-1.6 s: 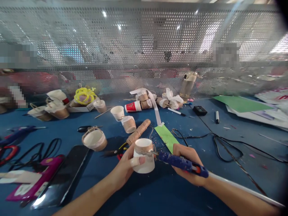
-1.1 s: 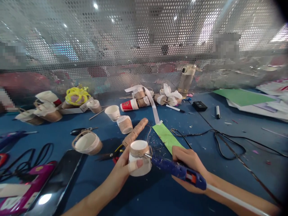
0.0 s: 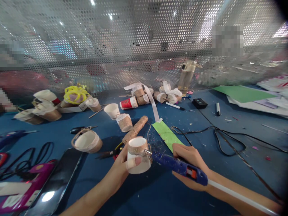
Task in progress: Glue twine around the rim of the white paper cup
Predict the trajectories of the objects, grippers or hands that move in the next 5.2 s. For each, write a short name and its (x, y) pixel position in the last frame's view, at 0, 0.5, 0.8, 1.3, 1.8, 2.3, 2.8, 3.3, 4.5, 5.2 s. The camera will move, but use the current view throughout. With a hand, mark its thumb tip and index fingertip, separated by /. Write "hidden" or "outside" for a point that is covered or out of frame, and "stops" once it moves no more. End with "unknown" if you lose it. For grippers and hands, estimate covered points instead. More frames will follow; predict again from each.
white paper cup wrapped with twine: (138, 155) (138, 154) (141, 157) (149, 168) (144, 161) (143, 160) (141, 159) (143, 161) (146, 164) (145, 161)
blue hot glue gun: (179, 167) (178, 159) (181, 148) (179, 156) (180, 144) (177, 142) (180, 136) (187, 151) (172, 153) (177, 149)
left hand: (142, 156)/(142, 140) (139, 153)/(142, 139) (144, 157)/(144, 143) (151, 167)/(152, 150) (145, 157)/(148, 145) (145, 156)/(147, 145) (140, 153)/(146, 145) (145, 155)/(149, 146) (147, 159)/(153, 149) (149, 157)/(148, 148)
right hand: (176, 168)/(184, 164) (177, 163)/(183, 162) (170, 152)/(175, 152) (167, 160)/(168, 157) (166, 151)/(168, 149) (165, 146)/(169, 140) (169, 141)/(173, 139) (169, 155)/(172, 143) (164, 160)/(162, 154) (163, 159)/(168, 156)

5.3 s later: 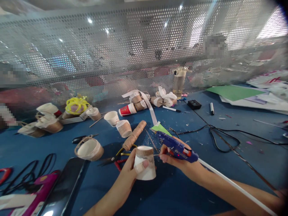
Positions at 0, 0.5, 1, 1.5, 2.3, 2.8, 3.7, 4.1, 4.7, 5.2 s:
white paper cup wrapped with twine: (145, 163) (145, 165) (146, 167) (147, 169) (131, 166) (134, 162) (137, 160) stops
blue hot glue gun: (176, 147) (175, 145) (173, 146) (171, 147) (171, 145) (177, 150) (178, 164) (176, 162) stops
left hand: (149, 159)/(148, 150) (148, 160)/(144, 147) (148, 163)/(145, 147) (149, 166)/(148, 147) (125, 169)/(139, 150) (129, 161)/(138, 148) (135, 159)/(140, 146) (135, 159)/(141, 146) (132, 156)/(139, 142) (131, 157)/(142, 152)
right hand: (162, 157)/(168, 155) (161, 153)/(166, 157) (159, 156)/(165, 158) (159, 158)/(166, 156) (160, 153)/(164, 149) (164, 157)/(167, 155) (173, 168)/(180, 166) stops

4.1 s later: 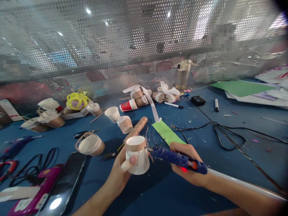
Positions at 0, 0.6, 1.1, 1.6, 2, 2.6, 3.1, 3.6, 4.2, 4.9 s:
white paper cup wrapped with twine: (137, 155) (136, 155) (136, 157) (145, 163) (146, 163) (144, 158) (144, 158) (144, 161) (144, 163) (145, 164)
blue hot glue gun: (178, 159) (178, 157) (179, 158) (178, 145) (172, 149) (179, 148) (182, 140) (178, 141) (177, 142) (176, 143)
left hand: (136, 156)/(141, 142) (132, 153)/(140, 139) (132, 154)/(143, 148) (141, 160)/(151, 150) (143, 157)/(152, 151) (143, 152)/(148, 142) (145, 154)/(148, 144) (144, 157)/(151, 147) (143, 159)/(151, 149) (144, 161)/(150, 148)
right hand: (174, 165)/(182, 162) (174, 163)/(181, 163) (175, 165)/(180, 164) (164, 156)/(165, 144) (162, 164)/(165, 155) (164, 156)/(166, 152) (167, 148)/(171, 151) (164, 150)/(169, 151) (163, 153)/(165, 151) (163, 153)/(167, 151)

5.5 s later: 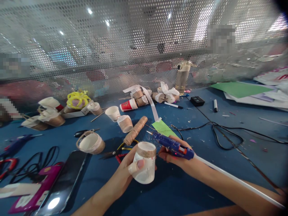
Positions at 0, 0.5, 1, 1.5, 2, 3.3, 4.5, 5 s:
left hand: (144, 160)/(150, 148) (144, 160)/(150, 146) (144, 161)/(150, 147) (145, 161)/(152, 149) (145, 161)/(151, 150) (145, 164)/(152, 151) (145, 164)/(152, 150) (146, 168)/(152, 151)
right hand: (161, 157)/(167, 149) (162, 157)/(167, 153) (163, 158)/(166, 154) (163, 159)/(167, 155) (163, 159)/(167, 154) (164, 160)/(167, 155) stops

